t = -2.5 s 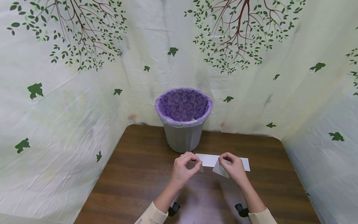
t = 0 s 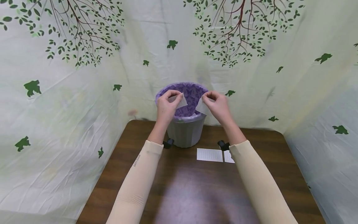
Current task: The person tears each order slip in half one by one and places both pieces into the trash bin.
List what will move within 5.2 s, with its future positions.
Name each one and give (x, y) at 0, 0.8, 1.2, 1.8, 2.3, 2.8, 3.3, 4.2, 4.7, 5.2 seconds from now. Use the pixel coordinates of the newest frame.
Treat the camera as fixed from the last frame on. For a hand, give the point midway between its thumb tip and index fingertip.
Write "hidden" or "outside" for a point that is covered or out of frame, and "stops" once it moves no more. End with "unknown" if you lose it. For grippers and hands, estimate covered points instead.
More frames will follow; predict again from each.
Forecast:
torn half of white order slip: (202, 107) (194, 102) (191, 104) hidden hidden hidden hidden hidden hidden hidden
left hand: (177, 95) (176, 95) (176, 95) (176, 96) (183, 101) (194, 114) (199, 126) (202, 141) (201, 146) (200, 149)
right hand: (197, 97) (189, 93) (186, 96) (187, 98) (195, 101) (206, 115) (211, 128) (215, 143) (211, 148) (207, 149)

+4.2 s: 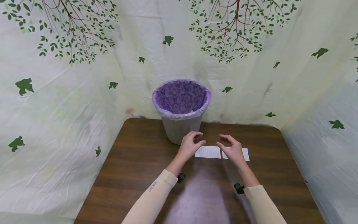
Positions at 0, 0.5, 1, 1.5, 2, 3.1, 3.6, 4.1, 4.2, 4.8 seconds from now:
left hand: (199, 138) (199, 143) (198, 146) (199, 147) (198, 148) (199, 149) (199, 152) (199, 152) (200, 152) (200, 149)
right hand: (212, 140) (208, 145) (205, 146) (204, 148) stops

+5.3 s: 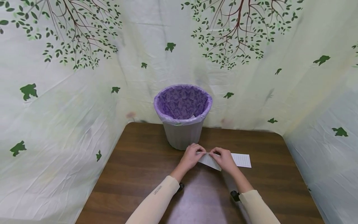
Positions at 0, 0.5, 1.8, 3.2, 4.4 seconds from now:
white lined order slip: (209, 161) (209, 163) (210, 168) (214, 165) (205, 124)
torn half of white order slip: hidden hidden hidden (199, 167) (189, 124)
left hand: (200, 152) (200, 154) (200, 162) (198, 162) (185, 115)
right hand: (205, 154) (204, 156) (204, 159) (209, 157) (202, 117)

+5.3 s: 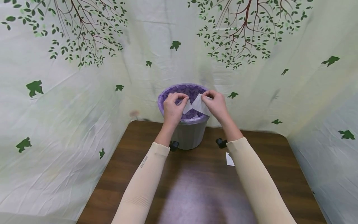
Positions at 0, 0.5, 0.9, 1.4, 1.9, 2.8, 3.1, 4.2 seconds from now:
left hand: (183, 97) (181, 98) (181, 98) (183, 99) (186, 101) (204, 123) (207, 130) (222, 148)
right hand: (197, 97) (196, 96) (193, 98) (192, 96) (194, 96) (212, 123) (219, 132) (237, 150)

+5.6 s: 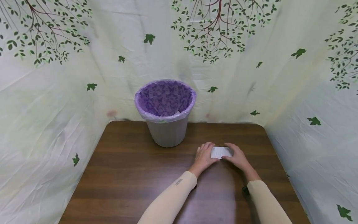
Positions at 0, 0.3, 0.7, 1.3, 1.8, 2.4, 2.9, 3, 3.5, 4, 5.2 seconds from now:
white lined order slip: (222, 152) (220, 152) (220, 153) (220, 155) (221, 155) (221, 154) (221, 158) (220, 158) (214, 160) (199, 164) (176, 189)
left hand: (212, 152) (212, 152) (212, 153) (212, 154) (214, 155) (213, 151) (212, 148) (212, 147) (208, 147) (199, 148) (190, 160)
right hand: (218, 150) (217, 151) (216, 153) (214, 155) (215, 156) (215, 153) (214, 149) (213, 148) (208, 148) (201, 148) (191, 161)

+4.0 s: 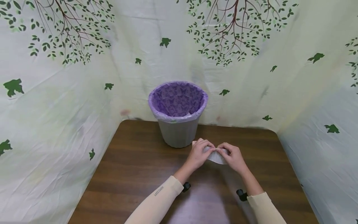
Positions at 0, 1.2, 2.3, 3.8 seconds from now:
white lined order slip: (216, 156) (206, 169) (207, 171) (207, 134)
left hand: (210, 149) (200, 160) (201, 167) (173, 120)
right hand: (212, 150) (201, 162) (200, 161) (201, 125)

